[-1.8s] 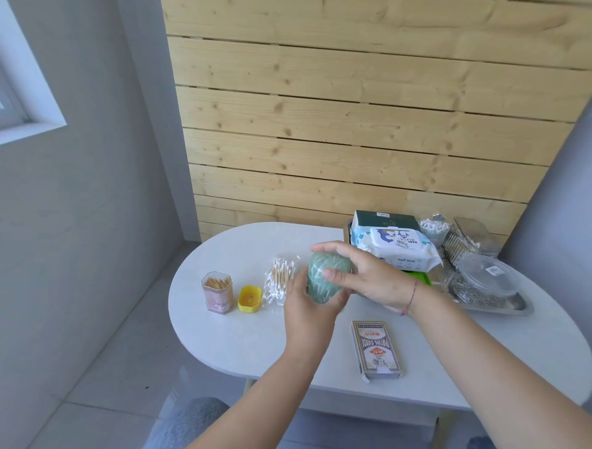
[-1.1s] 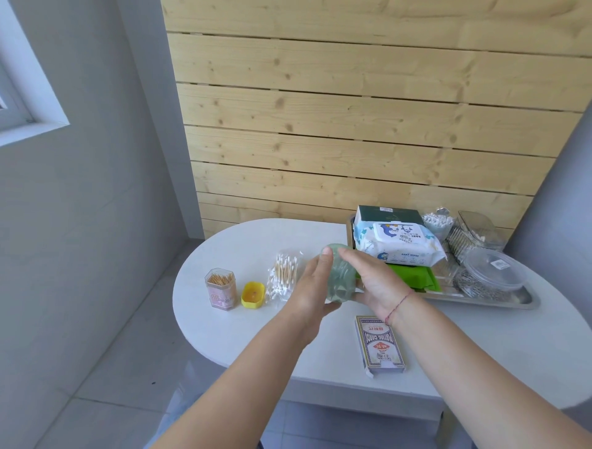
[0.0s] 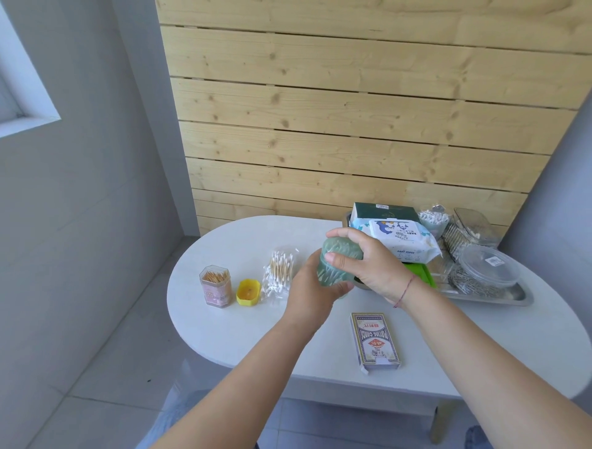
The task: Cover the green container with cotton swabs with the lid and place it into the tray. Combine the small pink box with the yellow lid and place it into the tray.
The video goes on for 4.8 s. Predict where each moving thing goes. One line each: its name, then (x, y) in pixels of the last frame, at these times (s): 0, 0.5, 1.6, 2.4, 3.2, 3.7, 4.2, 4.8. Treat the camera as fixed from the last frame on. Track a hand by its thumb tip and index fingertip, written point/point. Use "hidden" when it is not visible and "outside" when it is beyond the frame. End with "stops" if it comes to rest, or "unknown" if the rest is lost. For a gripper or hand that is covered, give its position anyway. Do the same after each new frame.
green cotton swab container: (338, 261) (372, 265) (441, 228) (436, 240) (448, 240) stops
small pink toothpick box: (216, 287) (216, 287) (216, 287) (216, 287) (216, 287) (241, 280) (321, 265) (343, 257)
yellow lid: (248, 293) (248, 293) (248, 293) (248, 293) (249, 291) (258, 272) (325, 248) (343, 238)
left hand: (352, 278)/(341, 254) (388, 285)/(370, 257) (443, 228)/(449, 229) (410, 221)/(420, 207) (236, 288)/(191, 252) (259, 290)/(247, 270) (339, 277)/(320, 261) (364, 265)/(346, 251)
right hand: (323, 255)/(323, 236) (361, 276)/(357, 233) (442, 238)/(449, 212) (435, 224)/(441, 203) (246, 300)/(243, 277) (260, 287)/(254, 250) (312, 241)/(335, 244) (336, 218)/(339, 246)

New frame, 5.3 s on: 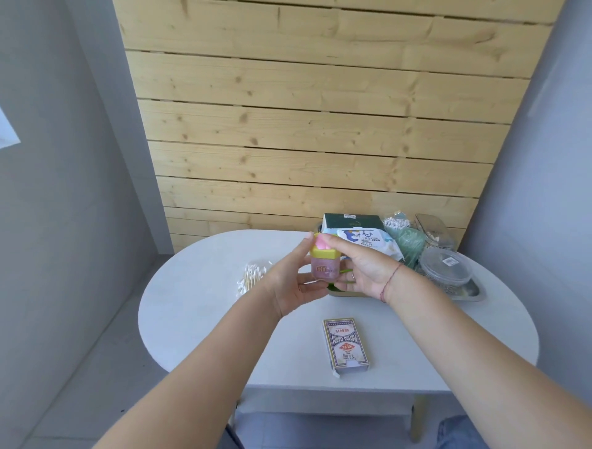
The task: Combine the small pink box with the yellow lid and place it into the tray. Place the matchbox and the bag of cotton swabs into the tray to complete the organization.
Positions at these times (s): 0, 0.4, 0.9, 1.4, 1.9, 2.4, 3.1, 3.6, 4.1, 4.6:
small pink toothpick box: (325, 267) (343, 275) (428, 249) (415, 246) (407, 252) (407, 269) stops
yellow lid: (325, 247) (345, 255) (436, 235) (420, 233) (413, 235) (412, 254) stops
playing card box: (345, 344) (345, 344) (345, 344) (345, 344) (345, 344) (345, 344) (345, 344) (338, 341) (349, 329) (353, 269)
left hand: (317, 236)/(329, 259) (340, 244)/(344, 263) (422, 228)/(431, 242) (414, 233)/(417, 239) (408, 228)/(418, 229) (422, 243)/(411, 255) (358, 227)/(372, 223) (302, 314)/(313, 302) (328, 322)/(334, 327) (335, 267)/(333, 264)
right hand: (320, 236)/(316, 250) (341, 250)/(330, 255) (419, 248)/(432, 236) (423, 240)/(421, 240) (417, 248)/(409, 239) (414, 253)/(414, 239) (416, 242)/(416, 228) (312, 341)/(341, 313) (370, 351)/(358, 315) (369, 271)/(369, 249)

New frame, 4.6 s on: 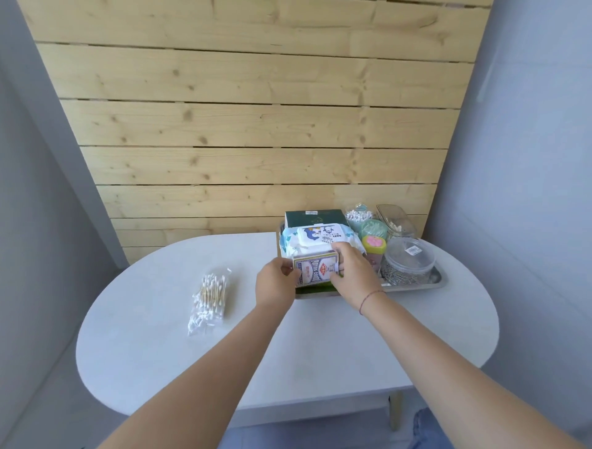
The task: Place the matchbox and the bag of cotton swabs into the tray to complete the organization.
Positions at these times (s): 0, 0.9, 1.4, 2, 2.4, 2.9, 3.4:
playing card box: (316, 268) (315, 281) stops
clear bag of cotton swabs: (210, 300) (210, 300) (207, 296) (320, 279) (373, 274) (368, 275) (366, 279)
left hand: (296, 269)/(294, 265) (237, 268)/(241, 268) (194, 290)/(197, 293) (324, 283)/(323, 272) (353, 286)/(358, 259) (357, 287)/(361, 276) (361, 295)/(360, 278)
right hand: (331, 270)/(330, 246) (320, 266)/(327, 258) (213, 285)/(219, 280) (328, 292)/(326, 267) (391, 276)/(375, 264) (394, 272)/(378, 263) (389, 290)/(379, 285)

